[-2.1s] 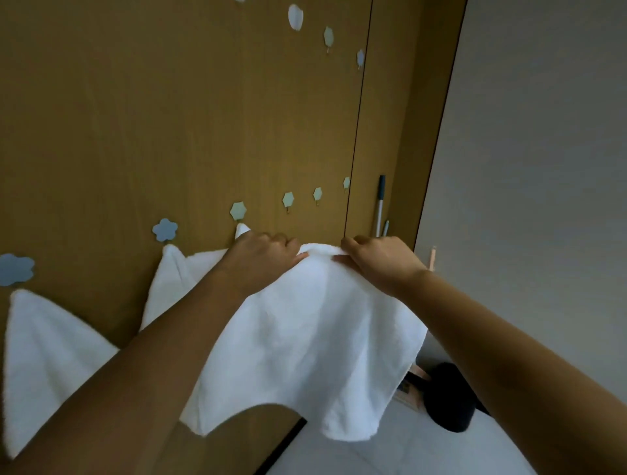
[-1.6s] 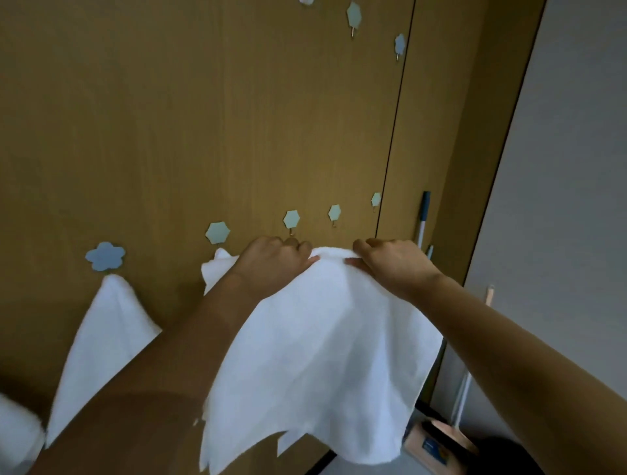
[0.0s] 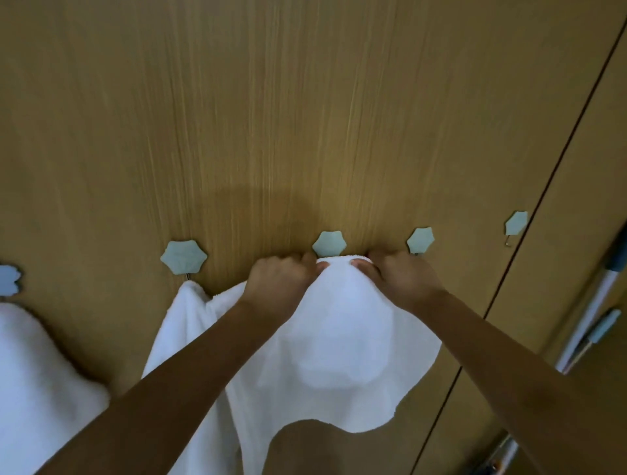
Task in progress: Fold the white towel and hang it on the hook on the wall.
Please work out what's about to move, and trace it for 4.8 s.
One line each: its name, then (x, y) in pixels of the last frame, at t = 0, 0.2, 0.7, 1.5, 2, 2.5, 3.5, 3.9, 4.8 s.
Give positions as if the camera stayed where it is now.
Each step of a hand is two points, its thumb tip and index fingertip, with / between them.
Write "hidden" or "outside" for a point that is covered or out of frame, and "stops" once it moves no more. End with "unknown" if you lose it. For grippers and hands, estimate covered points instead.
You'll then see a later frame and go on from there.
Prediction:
white towel: (333, 348) (338, 346) (341, 365) (342, 381) (334, 392) (324, 399) outside outside hidden
left hand: (314, 265)/(297, 272) (321, 255)/(311, 249) (322, 277)/(316, 263) (323, 301)/(323, 297) (321, 331)/(316, 324) (318, 332)/(321, 333) (269, 381)/(267, 371) outside unknown
right hand: (354, 254)/(367, 260) (354, 254)/(375, 271) (338, 271)/(349, 280) (330, 311)/(328, 310) (335, 332)/(334, 332) (331, 336)/(331, 341) (308, 393)/(312, 367) outside unknown

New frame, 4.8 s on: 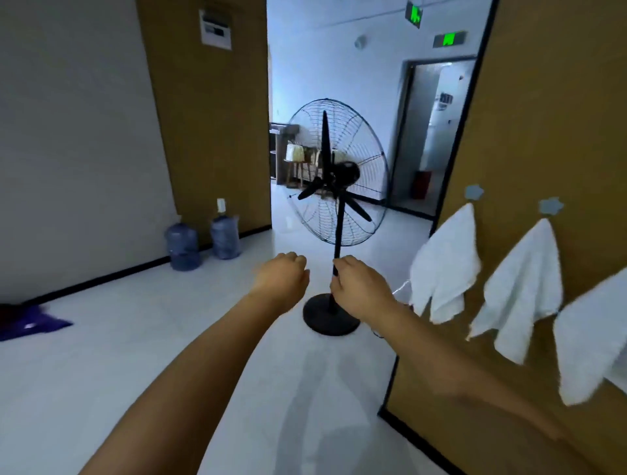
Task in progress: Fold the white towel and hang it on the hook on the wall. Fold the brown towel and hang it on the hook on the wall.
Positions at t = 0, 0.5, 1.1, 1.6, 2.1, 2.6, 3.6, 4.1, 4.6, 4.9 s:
left hand: (309, 264)/(301, 260) (83, 277)/(78, 277) outside outside outside outside outside outside outside outside
right hand: (335, 273)/(336, 268) (113, 266)/(117, 256) outside outside outside outside outside outside outside outside

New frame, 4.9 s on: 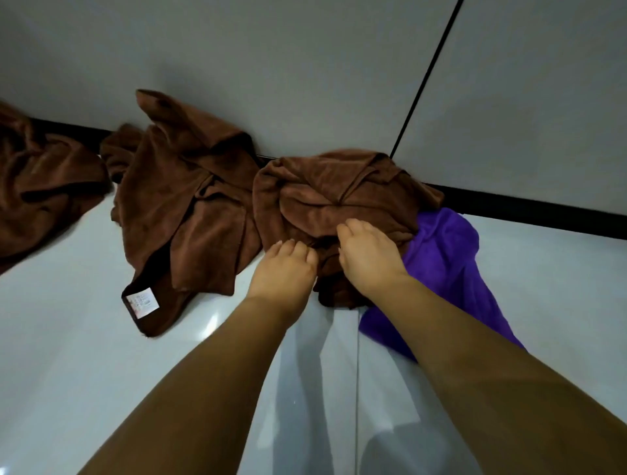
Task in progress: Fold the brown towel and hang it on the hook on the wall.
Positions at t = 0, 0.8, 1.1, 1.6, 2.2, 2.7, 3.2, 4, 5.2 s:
brown towel: (333, 201) (331, 211) (333, 221) (381, 267) (381, 267) (363, 256) (510, 262) hidden (273, 357)
left hand: (313, 261)/(317, 235) (295, 278)/(292, 252) (299, 247)/(291, 224) (330, 210)/(312, 185) (315, 253)/(303, 231) (311, 257)/(297, 239) (323, 210)/(301, 207) (322, 167)/(299, 185) (273, 157)/(248, 166)
right hand: (341, 241)/(336, 223) (350, 220)/(354, 213) (359, 188)/(365, 191) (421, 126)/(408, 154) (339, 337)/(345, 277) (377, 262)/(370, 257) (446, 70)/(481, 94) (375, 98)/(387, 123) (361, 129)/(343, 165)

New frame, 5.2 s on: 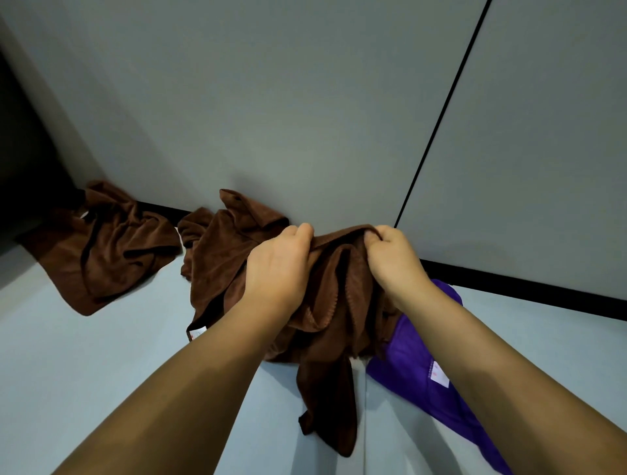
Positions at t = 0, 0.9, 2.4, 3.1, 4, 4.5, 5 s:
brown towel: (333, 309) (349, 284) (344, 274) (334, 275) (344, 280) (351, 285) (348, 330)
left hand: (319, 239)/(305, 242) (249, 222)/(252, 230) (161, 209)/(156, 226) (103, 192)/(101, 212) (119, 182)/(114, 203) (113, 191)/(118, 218) (275, 202)/(284, 227)
right hand: (366, 226)/(356, 244) (479, 208)/(486, 223) (542, 231)/(540, 253) (512, 243)/(520, 253) (579, 275)/(572, 289) (597, 274)/(576, 305) (409, 220)/(409, 242)

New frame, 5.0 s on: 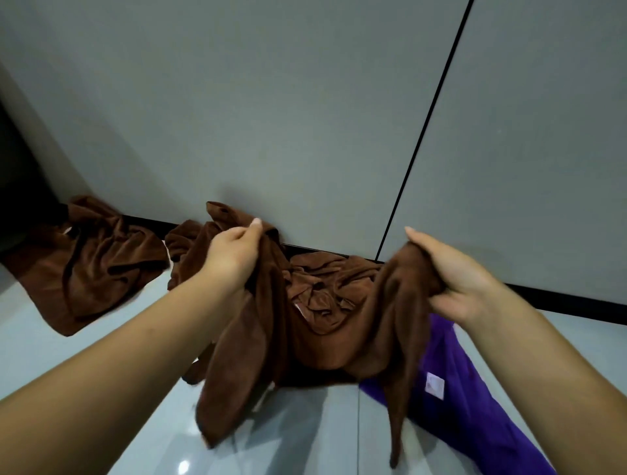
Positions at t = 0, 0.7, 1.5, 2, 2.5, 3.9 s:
brown towel: (328, 355) (320, 337) (297, 326) (269, 299) (266, 280) (290, 291)
left hand: (259, 216)/(268, 242) (332, 257)/(353, 250) (282, 239)/(314, 230) (281, 187)/(321, 177) (170, 164)/(200, 140) (144, 223)/(169, 204)
right hand: (395, 232)/(395, 255) (350, 241)/(343, 242) (313, 265)/(322, 252) (243, 321)/(254, 294) (323, 345)/(332, 344) (433, 229)/(452, 232)

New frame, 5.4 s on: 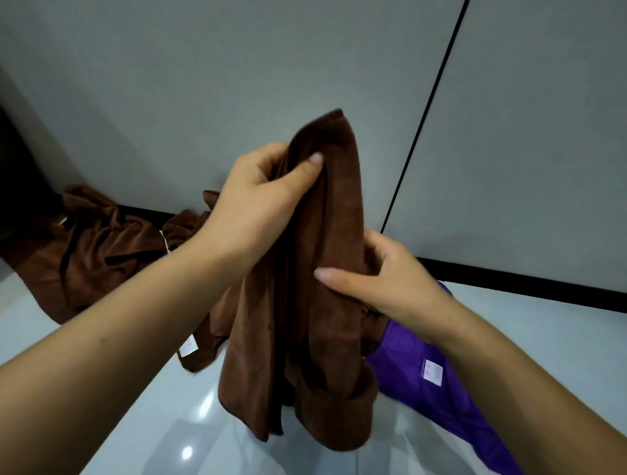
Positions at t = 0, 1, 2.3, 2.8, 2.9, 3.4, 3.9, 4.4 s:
brown towel: (313, 294) (301, 262) (350, 302) (341, 309) (341, 304) (307, 300) (271, 304) (272, 313)
left hand: (320, 152)/(329, 164) (166, 162)/(179, 170) (323, 262)/(353, 257) (307, 257)/(287, 290) (302, 254)/(263, 280) (295, 217)/(244, 233) (309, 222)/(261, 234) (318, 230)/(295, 225)
right hand: (317, 273)/(323, 238) (416, 221)/(423, 216) (355, 192)/(368, 205) (382, 191)/(399, 204) (381, 198)/(407, 212) (371, 235)/(397, 227) (321, 233)/(309, 236) (322, 240)/(341, 244)

